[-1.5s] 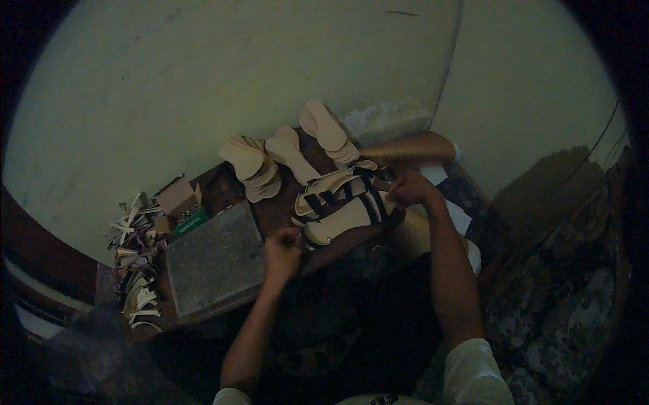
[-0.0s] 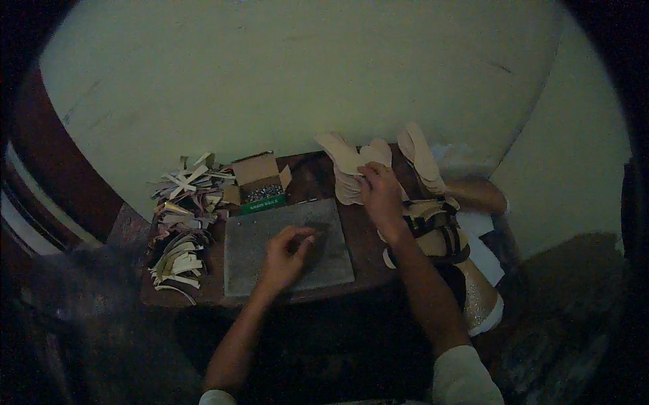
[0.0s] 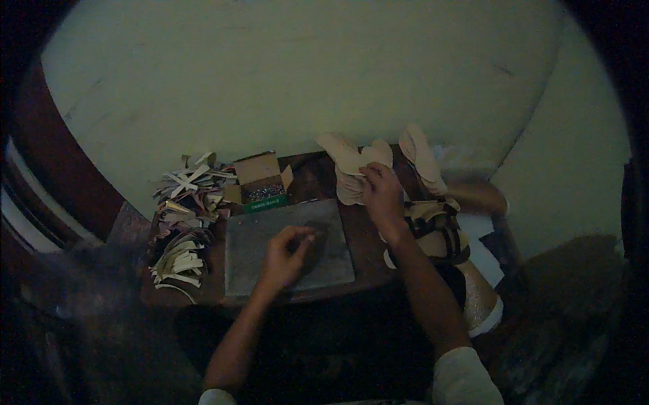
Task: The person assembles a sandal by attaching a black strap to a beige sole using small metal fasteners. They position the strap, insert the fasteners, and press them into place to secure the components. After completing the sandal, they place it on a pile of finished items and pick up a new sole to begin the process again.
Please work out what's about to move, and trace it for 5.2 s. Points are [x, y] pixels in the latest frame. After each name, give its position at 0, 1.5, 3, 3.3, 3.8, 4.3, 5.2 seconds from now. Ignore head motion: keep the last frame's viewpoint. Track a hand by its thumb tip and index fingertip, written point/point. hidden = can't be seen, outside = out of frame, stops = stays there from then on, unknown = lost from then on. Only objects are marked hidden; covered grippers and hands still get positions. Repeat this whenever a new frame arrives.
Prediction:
beige sole: [346, 156] [299, 249] [289, 234] [284, 240] [288, 244] [297, 244] [297, 244]
left hand: [311, 240]/[309, 232] [275, 242]/[264, 228] [248, 226]/[250, 226] [239, 230]/[243, 230] [246, 257]/[239, 242] [174, 253]/[167, 246] [176, 256]/[171, 248]
right hand: [362, 183]/[362, 170] [325, 238]/[334, 224] [312, 236]/[327, 219] [305, 246]/[315, 233] [301, 253]/[299, 241] [195, 247]/[188, 233] [185, 240]/[183, 232]

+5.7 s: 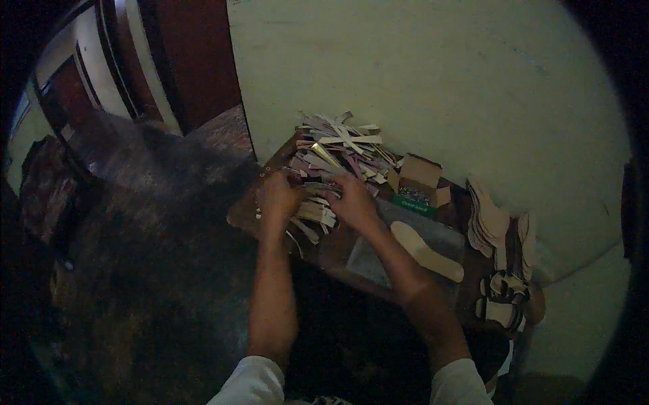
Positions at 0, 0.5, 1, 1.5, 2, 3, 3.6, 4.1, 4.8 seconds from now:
black strap with cream backing: [317, 187] [418, 221] [425, 229] [426, 236] [424, 233] [428, 238] [432, 240] [432, 246] [447, 244]
cream-backed strap: [317, 185] [418, 219] [427, 224] [425, 226] [432, 232] [428, 229] [430, 226] [435, 232] [435, 232]
curved dark strap: [317, 183] [420, 218] [432, 223] [437, 224] [438, 232] [433, 225] [442, 225] stops
left hand: [299, 190]/[295, 180] [406, 221]/[407, 215] [414, 228]/[415, 219] [402, 233]/[395, 226] [402, 232]/[392, 221] [413, 223]/[409, 212] [414, 226]/[412, 212] [419, 241]/[415, 236] [414, 268]/[417, 242]
right hand: [328, 192]/[332, 179] [433, 229]/[436, 222] [437, 238]/[439, 227] [449, 237]/[449, 230] [455, 239]/[455, 226] [450, 238]/[448, 232] [441, 255]/[449, 240] [438, 262]/[438, 252] [461, 254]/[462, 248]

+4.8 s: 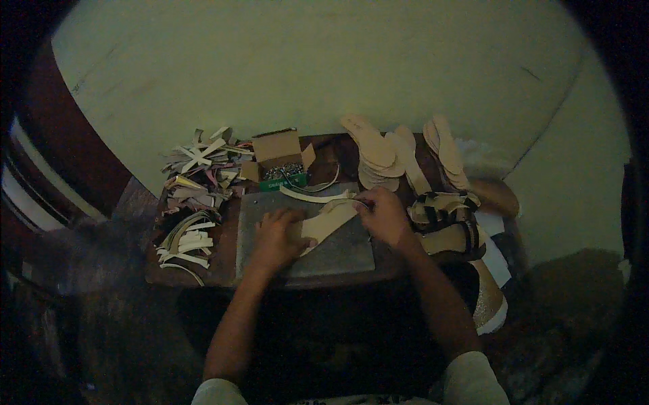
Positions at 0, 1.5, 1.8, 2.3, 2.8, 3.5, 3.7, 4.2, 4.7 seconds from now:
beige sole: [320, 226] [311, 267] [332, 269] [329, 269] [322, 269] [326, 267] [308, 266] [301, 266] [313, 266]
black strap with cream backing: [343, 200] [320, 207] [332, 207] [331, 206] [327, 202] [329, 199] [324, 205] [299, 211] [322, 195]
left hand: [313, 244]/[303, 217] [299, 216]/[305, 215] [313, 225]/[314, 220] [312, 230]/[310, 219] [309, 224]/[307, 217] [319, 227]/[314, 214] [314, 223]/[308, 214] stops
right hand: [360, 204]/[361, 197] [329, 220]/[327, 200] [341, 213]/[334, 201] [338, 215]/[332, 203] [333, 217]/[328, 200] [337, 213]/[334, 196] [332, 219]/[330, 199] [323, 229]/[326, 195] [351, 203]/[350, 194]

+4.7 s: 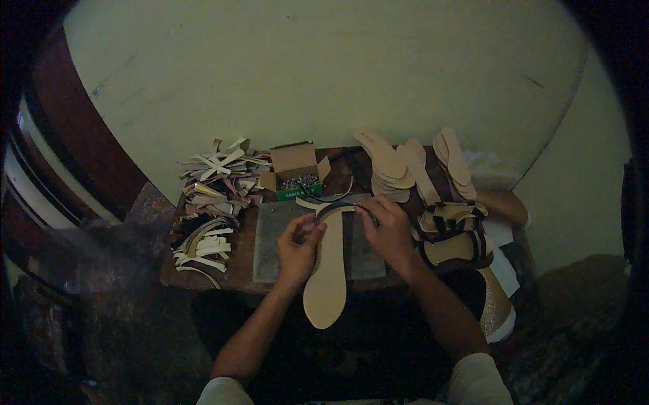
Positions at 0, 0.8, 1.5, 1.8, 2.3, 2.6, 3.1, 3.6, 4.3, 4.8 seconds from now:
beige sole: [328, 270] [333, 263] [329, 263] [333, 264] [329, 263] [345, 261] [327, 273] [332, 275] [342, 266] [342, 268]
black strap with cream backing: [336, 205] [333, 215] [326, 211] [328, 212] [326, 220] [333, 217] [324, 214] [326, 216] [336, 206] [336, 204]
left hand: [324, 229]/[315, 219] [324, 228]/[318, 220] [320, 226]/[314, 219] [320, 226]/[314, 220] [322, 231]/[313, 226] [327, 231]/[321, 230] [312, 223]/[314, 232] [315, 225]/[316, 223] stops
right hand: [363, 212]/[362, 203] [349, 221]/[343, 217] [347, 222]/[340, 215] [348, 220]/[343, 214] [337, 232]/[335, 226] [342, 228]/[339, 222] [334, 237]/[334, 234] [337, 241]/[343, 244] [346, 226]/[342, 223] [346, 225]/[341, 222]

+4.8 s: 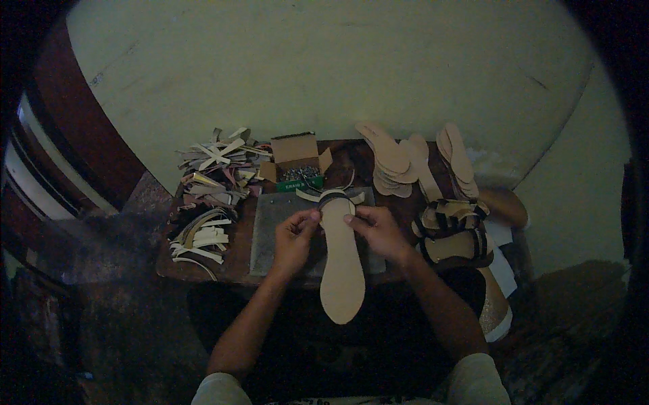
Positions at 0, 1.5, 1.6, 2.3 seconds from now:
left hand: [318, 216]/[321, 215] [325, 223]/[326, 213] [325, 223]/[326, 214] [327, 226]/[325, 228]

